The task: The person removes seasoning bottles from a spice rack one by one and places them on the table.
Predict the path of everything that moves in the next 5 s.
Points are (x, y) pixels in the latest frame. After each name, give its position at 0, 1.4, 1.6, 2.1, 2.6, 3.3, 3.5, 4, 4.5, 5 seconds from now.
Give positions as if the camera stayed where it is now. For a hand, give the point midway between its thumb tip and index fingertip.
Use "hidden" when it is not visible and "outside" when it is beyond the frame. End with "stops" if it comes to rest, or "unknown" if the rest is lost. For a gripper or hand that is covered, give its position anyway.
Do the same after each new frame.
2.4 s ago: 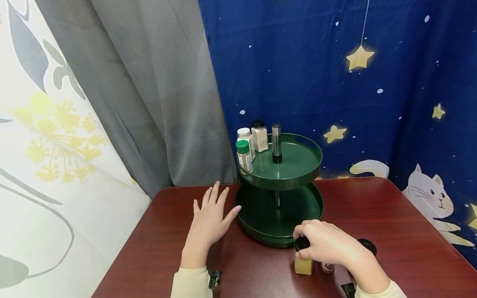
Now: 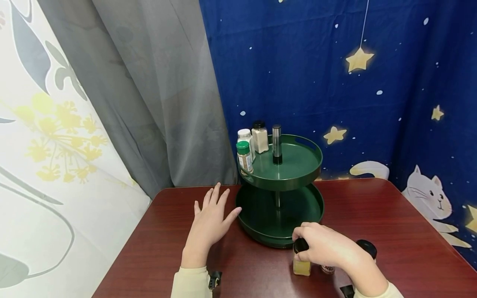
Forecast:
right hand: (291, 254) (290, 252) (290, 250) (296, 236) (301, 214) (309, 204) (317, 195) (278, 159) (242, 146) (239, 152)

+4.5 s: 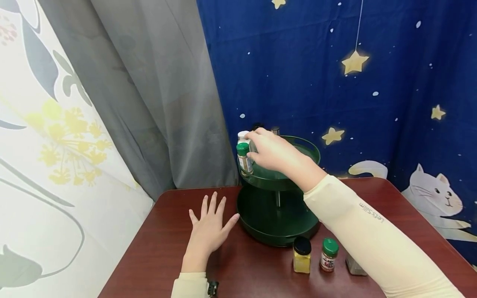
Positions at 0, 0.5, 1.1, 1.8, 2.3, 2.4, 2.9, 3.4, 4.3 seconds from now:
green-capped shaker of pale seasoning: (244, 160) (246, 159) (248, 159) (253, 156) (259, 153) (258, 163) (270, 221) (273, 239) (276, 253)
right hand: (242, 147) (239, 153) (242, 155) (244, 148) (252, 149) (253, 158) (263, 215) (265, 237) (266, 249)

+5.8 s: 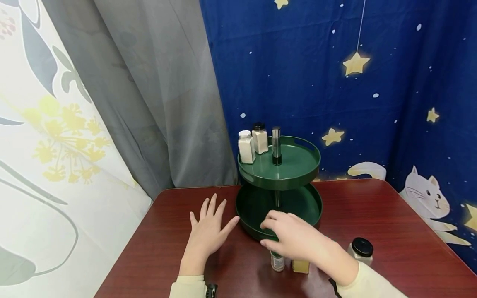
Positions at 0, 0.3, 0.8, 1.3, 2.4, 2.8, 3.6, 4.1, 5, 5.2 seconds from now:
right hand: (258, 237) (249, 197) (245, 169) (243, 144) (237, 139) (236, 140) (239, 141) (239, 141) (239, 133) (236, 128)

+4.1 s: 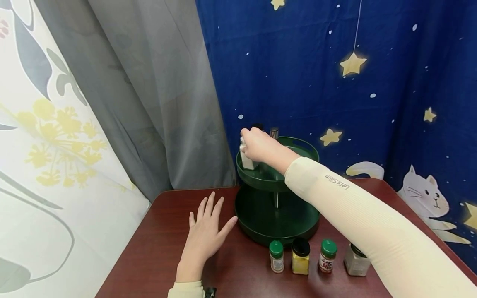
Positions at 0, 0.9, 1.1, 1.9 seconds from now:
white-capped square seasoning bottle: (247, 154) (246, 146) (245, 142) hidden
right hand: (237, 142) (236, 135) (234, 129) unknown

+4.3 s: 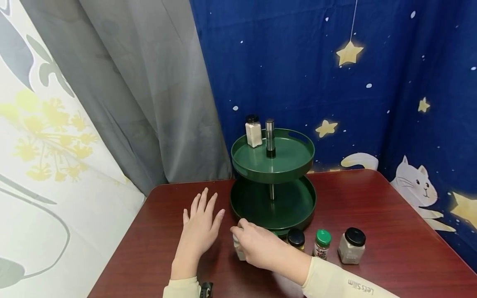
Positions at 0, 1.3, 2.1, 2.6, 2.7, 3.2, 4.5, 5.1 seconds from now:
black-capped square bottle of beige seasoning: (253, 132) (253, 132) (253, 132) (253, 132) (253, 132) (253, 132) (252, 141) (250, 143)
left hand: (215, 203) (217, 202) (221, 189) (225, 185) (226, 181) (226, 178) (228, 183) (225, 185)
right hand: (231, 243) (235, 227) (233, 164) (240, 122) (243, 116) (242, 117) (237, 124) (242, 131)

